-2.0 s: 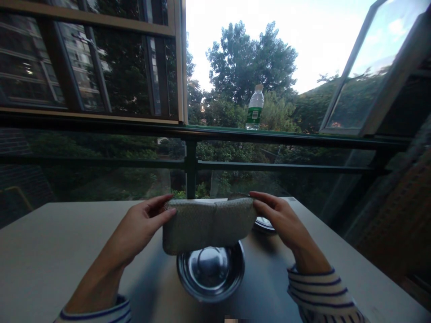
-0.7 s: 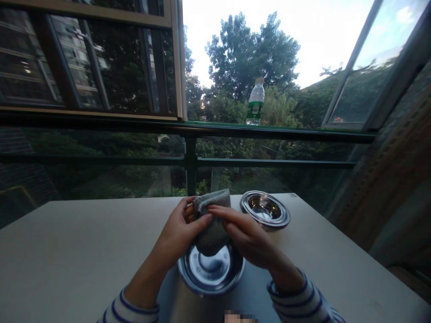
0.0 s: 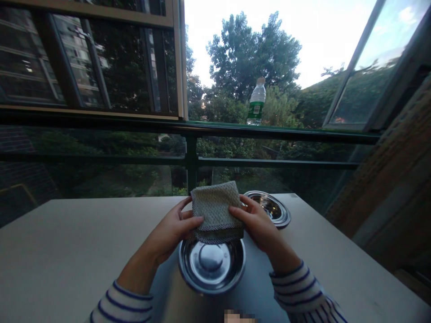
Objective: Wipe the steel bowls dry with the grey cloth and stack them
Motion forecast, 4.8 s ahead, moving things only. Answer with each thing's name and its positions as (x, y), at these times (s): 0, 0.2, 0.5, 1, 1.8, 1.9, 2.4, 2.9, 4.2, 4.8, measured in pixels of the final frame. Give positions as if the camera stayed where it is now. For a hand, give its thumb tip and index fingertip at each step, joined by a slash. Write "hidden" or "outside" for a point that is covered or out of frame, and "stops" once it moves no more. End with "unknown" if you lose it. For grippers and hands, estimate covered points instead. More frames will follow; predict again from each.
grey cloth: (217, 213) (212, 215) (215, 223) (221, 207) (238, 222) (248, 232) (244, 247) (241, 258) (202, 286) (181, 271)
left hand: (206, 216)/(201, 197) (201, 216)/(201, 202) (195, 205)/(199, 209) (210, 210)/(201, 196) (200, 217)/(198, 217) (190, 227)/(187, 228) (191, 253)/(193, 245) (186, 254)/(188, 235) (183, 251)/(188, 238) unknown
right hand: (229, 209)/(225, 199) (233, 214)/(226, 204) (240, 217)/(234, 224) (234, 204)/(234, 187) (244, 204)/(243, 196) (249, 211)/(250, 200) (244, 254)/(227, 239) (237, 286)/(223, 259) (211, 305)/(197, 295) (183, 280)/(182, 286)

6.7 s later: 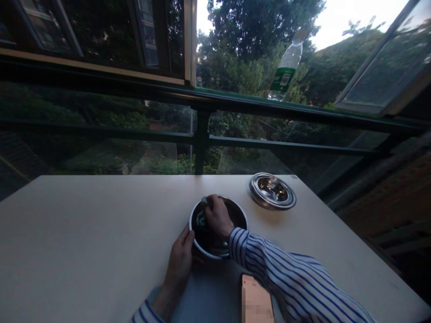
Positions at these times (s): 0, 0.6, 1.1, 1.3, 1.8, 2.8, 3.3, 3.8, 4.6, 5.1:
grey cloth: (203, 216) (191, 230) (198, 242) (199, 243) (207, 253) (215, 250) (219, 238) (218, 243) (216, 250) (193, 236)
left hand: (197, 230)/(196, 221) (189, 226)/(193, 216) (186, 226)/(190, 217) (187, 226)/(191, 218) (190, 226)/(194, 220) (192, 227)/(196, 222) (193, 228)/(197, 223) (193, 228)/(195, 224) (192, 227)/(195, 222) (183, 224)/(195, 224)
right hand: (201, 205)/(203, 201) (193, 233)/(190, 227) (199, 245)/(197, 244) (205, 249)/(201, 249) (212, 254)/(207, 254) (218, 253)/(214, 251) (210, 235)/(210, 228) unknown

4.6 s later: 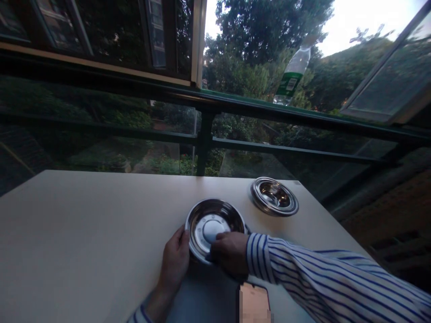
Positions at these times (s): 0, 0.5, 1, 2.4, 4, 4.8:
grey cloth: (214, 254) (192, 238) (188, 222) hidden (237, 253) (246, 254)
large steel bowl: (215, 231) (217, 229) (218, 227) (218, 227) (214, 217) (215, 215)
left hand: (191, 229)/(194, 224) (182, 225)/(194, 227) (182, 225)/(194, 224) (197, 233)/(195, 223) (185, 228)/(188, 223) (242, 256)/(232, 241)
right hand: (218, 258)/(215, 256) (193, 259)/(184, 249) (186, 237)/(181, 234) unknown

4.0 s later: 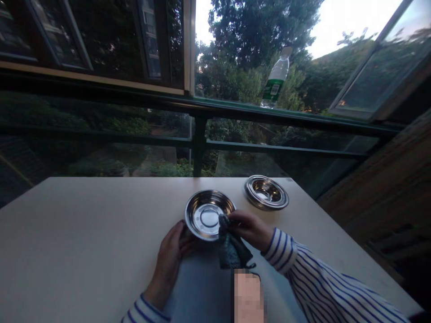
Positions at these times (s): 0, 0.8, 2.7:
grey cloth: (232, 246) (242, 247) (254, 255)
left hand: (183, 225)/(186, 221) (236, 247)/(227, 235) (197, 205)/(195, 204)
right hand: (226, 228)/(222, 227) (260, 244)/(255, 230) (248, 204)/(246, 203)

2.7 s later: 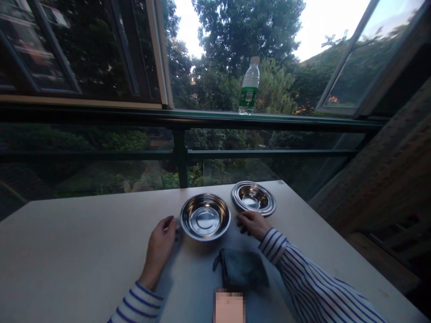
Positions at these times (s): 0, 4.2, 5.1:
large steel bowl: (205, 217) (207, 221) (236, 209)
stack of smaller steel bowls: (253, 198) (207, 214) (236, 202)
left hand: (179, 219)/(179, 218) (184, 207)/(187, 210) (219, 203)/(221, 203)

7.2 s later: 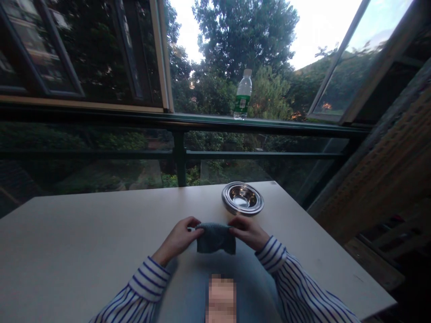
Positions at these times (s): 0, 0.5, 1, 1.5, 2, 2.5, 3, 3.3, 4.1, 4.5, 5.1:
grey cloth: (216, 238) (185, 223) (177, 235) (167, 226) (179, 222) (178, 210) (169, 210) (163, 216) (165, 195) (156, 195) (170, 242)
left hand: (203, 230)/(202, 226) (188, 225)/(185, 214) (166, 213)/(169, 211) (170, 212)/(173, 212) (174, 214)/(169, 200) (192, 215)/(180, 207) (143, 193)/(148, 192) (137, 183)/(142, 183) (134, 178)/(138, 178) (122, 181)/(126, 181) (152, 200)/(152, 202)
right hand: (226, 229)/(227, 229) (189, 212)/(192, 208) (193, 213)/(192, 211) (187, 240)/(186, 219) (196, 211)/(190, 212) (179, 193)/(179, 193) (196, 181)/(187, 178) (207, 182)/(200, 182) (207, 170)/(203, 170) (207, 173)/(204, 173) (195, 201)/(195, 200)

